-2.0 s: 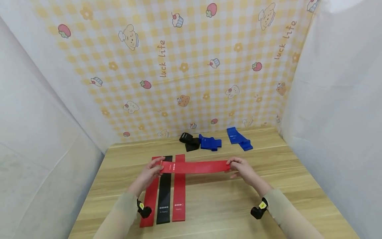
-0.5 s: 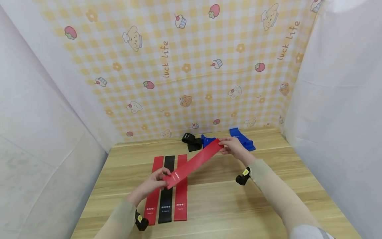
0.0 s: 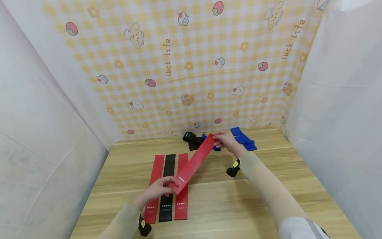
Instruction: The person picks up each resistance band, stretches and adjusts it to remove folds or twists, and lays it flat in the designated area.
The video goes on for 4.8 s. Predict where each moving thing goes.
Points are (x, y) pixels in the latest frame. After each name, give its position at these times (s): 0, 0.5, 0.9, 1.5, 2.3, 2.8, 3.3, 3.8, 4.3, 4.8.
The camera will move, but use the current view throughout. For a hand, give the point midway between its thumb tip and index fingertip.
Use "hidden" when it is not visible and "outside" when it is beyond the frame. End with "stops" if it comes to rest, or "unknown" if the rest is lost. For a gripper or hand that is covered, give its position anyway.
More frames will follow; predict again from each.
red resistance band: (195, 164) (194, 167) (194, 170) (194, 174) (194, 178) (195, 180) stops
left hand: (175, 189) (180, 199) (183, 203) (190, 206) (195, 210) stops
right hand: (211, 136) (206, 136) (202, 139) (197, 142) (192, 148) (192, 151) (191, 152) stops

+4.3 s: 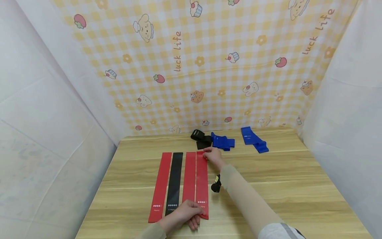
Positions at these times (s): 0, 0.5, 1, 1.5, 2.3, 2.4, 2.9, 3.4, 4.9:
blue resistance band: (254, 139) (254, 139) (254, 139) (254, 139) (254, 138) (254, 137) (253, 137) (253, 137) (238, 134)
left hand: (203, 216) (202, 215) (202, 216) (204, 216) (203, 215) (203, 215) (203, 215) (203, 215) (211, 181)
right hand: (201, 153) (202, 153) (202, 153) (224, 144) (249, 145) (251, 145) (248, 145) (247, 143) (240, 113)

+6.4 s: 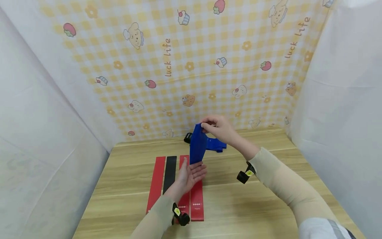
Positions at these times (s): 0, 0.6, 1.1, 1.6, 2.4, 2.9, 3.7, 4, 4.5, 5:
blue resistance band: (198, 144) (190, 158) (189, 167) (192, 167) (190, 169) (189, 169) (190, 169) (191, 169) (194, 168) (197, 170)
left hand: (192, 161) (177, 152) (169, 151) (167, 150) (166, 146) (163, 147) (165, 147) (165, 146) (170, 143) (175, 141)
right hand: (198, 125) (202, 160) (204, 183) (211, 180) (211, 190) (210, 186) (215, 190) (215, 192) (217, 193) (216, 198)

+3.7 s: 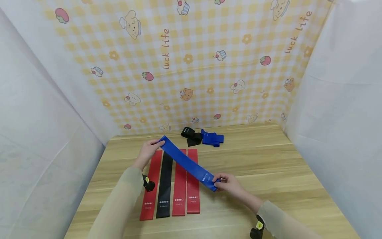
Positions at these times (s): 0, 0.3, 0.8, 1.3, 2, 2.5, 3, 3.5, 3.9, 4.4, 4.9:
blue resistance band: (187, 164) (189, 163) (191, 163) (194, 165) (197, 164) (201, 167) (203, 170) (205, 173) (205, 175) (206, 177) (207, 178)
left hand: (162, 141) (162, 141) (167, 138) (172, 136) (181, 133) (188, 132) (194, 135) (199, 139) (200, 141) (202, 143) (204, 148)
right hand: (212, 185) (212, 186) (214, 188) (213, 193) (211, 199) (210, 202) (209, 207) (208, 209) stops

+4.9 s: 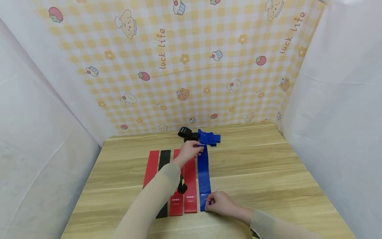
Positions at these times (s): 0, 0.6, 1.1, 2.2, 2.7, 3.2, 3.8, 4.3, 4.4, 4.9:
left hand: (201, 148) (202, 154) (202, 152) (204, 152) (202, 151) (203, 156) (196, 154) (189, 152) stops
right hand: (204, 211) (205, 212) (206, 213) (207, 215) (207, 214) (205, 206) (205, 150) (194, 147) stops

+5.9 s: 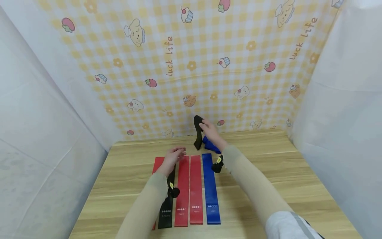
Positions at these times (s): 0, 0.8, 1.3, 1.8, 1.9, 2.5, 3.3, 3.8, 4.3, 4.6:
black resistance band: (198, 131) (194, 125) (197, 132) (208, 143) (209, 147) (210, 162) (207, 165) (210, 158) (209, 163) (209, 165)
left hand: (181, 149) (183, 140) (193, 147) (199, 157) (200, 159) (201, 172) (193, 169) (187, 168) (181, 167) (177, 169)
right hand: (199, 122) (198, 111) (202, 112) (217, 126) (220, 131) (219, 147) (223, 148) (228, 154) (230, 164) (230, 165)

